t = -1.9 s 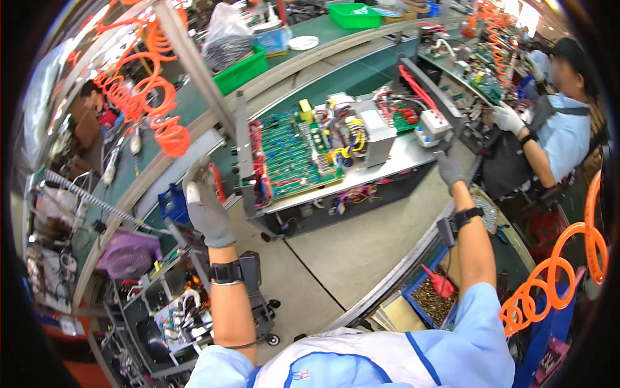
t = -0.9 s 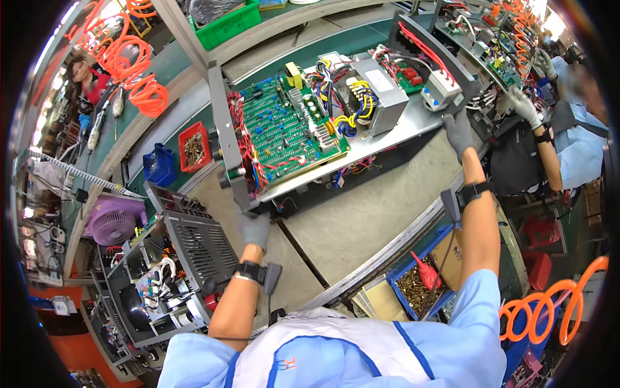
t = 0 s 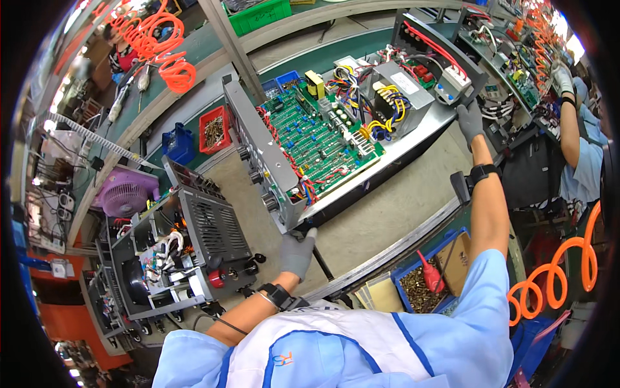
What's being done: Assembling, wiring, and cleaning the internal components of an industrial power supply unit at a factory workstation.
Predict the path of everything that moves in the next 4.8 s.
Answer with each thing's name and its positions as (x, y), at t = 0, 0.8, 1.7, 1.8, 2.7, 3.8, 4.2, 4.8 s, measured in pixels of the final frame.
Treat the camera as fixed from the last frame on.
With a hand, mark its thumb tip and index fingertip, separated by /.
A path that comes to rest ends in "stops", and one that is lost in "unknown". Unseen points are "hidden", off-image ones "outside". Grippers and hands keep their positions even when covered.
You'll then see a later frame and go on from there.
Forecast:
open gray power supply unit with green circuit board: (349, 131) (360, 130) (373, 141) (375, 143) (380, 151) (356, 113) (348, 111) (346, 111)
left hand: (311, 231)/(301, 236) (304, 232)/(296, 229) (296, 232)/(283, 225) (298, 232)/(286, 226) (310, 243)/(288, 213) (253, 145)/(246, 108) (235, 107)/(232, 78) (234, 84)/(230, 66)
right hand: (459, 104)/(461, 98) (471, 119)/(476, 109) (490, 157)/(497, 149) (492, 155)/(497, 146) (477, 146)/(490, 137) (471, 95)/(479, 86) (464, 79)/(476, 70) (458, 70)/(468, 57)

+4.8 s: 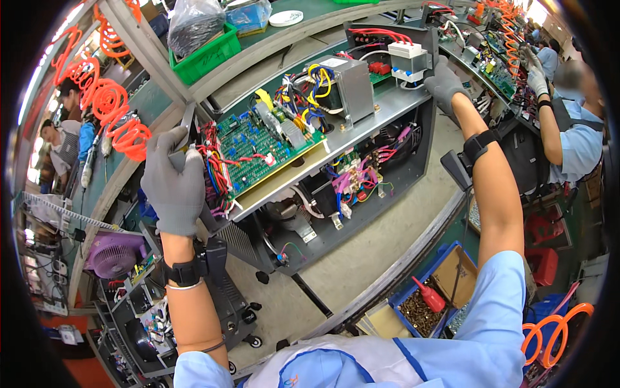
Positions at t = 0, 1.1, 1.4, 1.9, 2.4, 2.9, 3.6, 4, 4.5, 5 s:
open gray power supply unit with green circuit board: (315, 155) (332, 169) (361, 192) (374, 187) (366, 184) (367, 183) (368, 173) (377, 177) (377, 176) (350, 187)
left hand: (188, 151)/(181, 131) (203, 147)/(193, 126) (227, 151)/(230, 120) (258, 80)/(260, 96) (267, 60)/(265, 77) (275, 51)/(264, 66) (268, 50)/(260, 68) (266, 47)/(253, 65) (264, 62)/(259, 73) (259, 100)/(259, 111)
right hand: (432, 80)/(440, 62) (360, 235)/(357, 232) (381, 260)/(377, 256) (393, 262)/(391, 259) (394, 254)/(394, 251) (396, 249)/(398, 246) (395, 250)/(396, 248) (392, 248)/(395, 249) (395, 246)/(397, 244) (409, 244)/(410, 236)

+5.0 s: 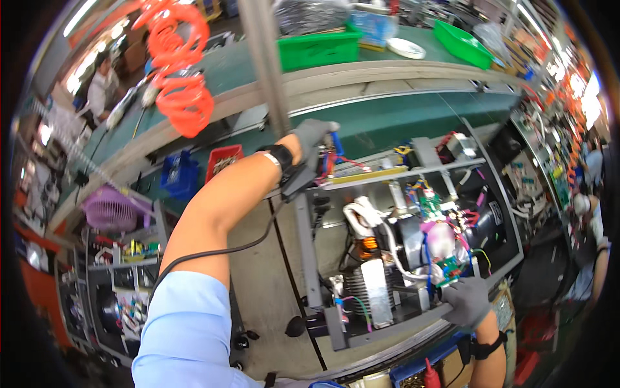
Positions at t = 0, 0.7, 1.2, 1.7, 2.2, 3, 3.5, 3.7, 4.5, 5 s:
open gray power supply unit with green circuit board: (407, 238) (416, 228) (418, 224) (409, 230) (405, 226) (411, 229) (408, 215) (415, 220) (427, 222) (438, 212)
left hand: (341, 127)/(336, 138) (358, 189)/(351, 176) (395, 308)/(389, 283) (402, 311)/(387, 301) (416, 311)/(400, 303) (327, 184)/(326, 182) (316, 145)/(308, 156) (318, 143)/(309, 155) (317, 133)/(313, 145) (371, 95)/(369, 108)
right hand: (445, 312)/(450, 302) (451, 289)/(457, 267) (444, 281)/(451, 259) (449, 274)/(454, 260) (455, 281)/(463, 258) (445, 296)/(443, 273) (406, 327)/(405, 315) (406, 332)/(404, 316) (406, 347)/(406, 339) (373, 335)/(378, 330)

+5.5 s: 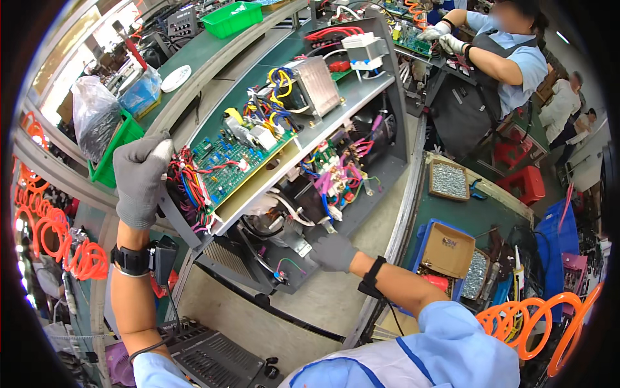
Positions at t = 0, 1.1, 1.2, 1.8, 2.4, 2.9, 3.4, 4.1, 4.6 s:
open gray power supply unit with green circuit board: (286, 165) (297, 180) (301, 179) (329, 170) (338, 157) (338, 194) (353, 202) (262, 325) (205, 368)
left hand: (167, 148)/(168, 162) (188, 174)/(181, 161) (186, 169)/(180, 155) (183, 108)/(178, 111) (373, 230)/(335, 194) (411, 245)/(397, 237) (352, 255)/(331, 241) (126, 342)/(120, 336) (125, 320)/(126, 313)
right hand: (321, 262)/(321, 257) (457, 132)/(454, 116) (457, 137)/(454, 121) (438, 214)/(447, 197) (458, 101)/(428, 108) (453, 128)/(440, 130) (433, 149)/(425, 142) (369, 300)/(379, 288) (229, 369)/(212, 367)

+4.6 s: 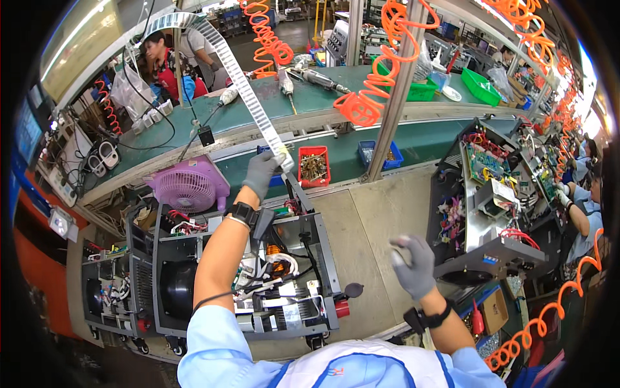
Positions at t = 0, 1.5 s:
long white strip of barcode labels: (248, 95) (206, 119)
left hand: (281, 158)/(283, 156) (318, 181)/(329, 188)
right hand: (394, 254)/(395, 240) (345, 213)/(346, 205)

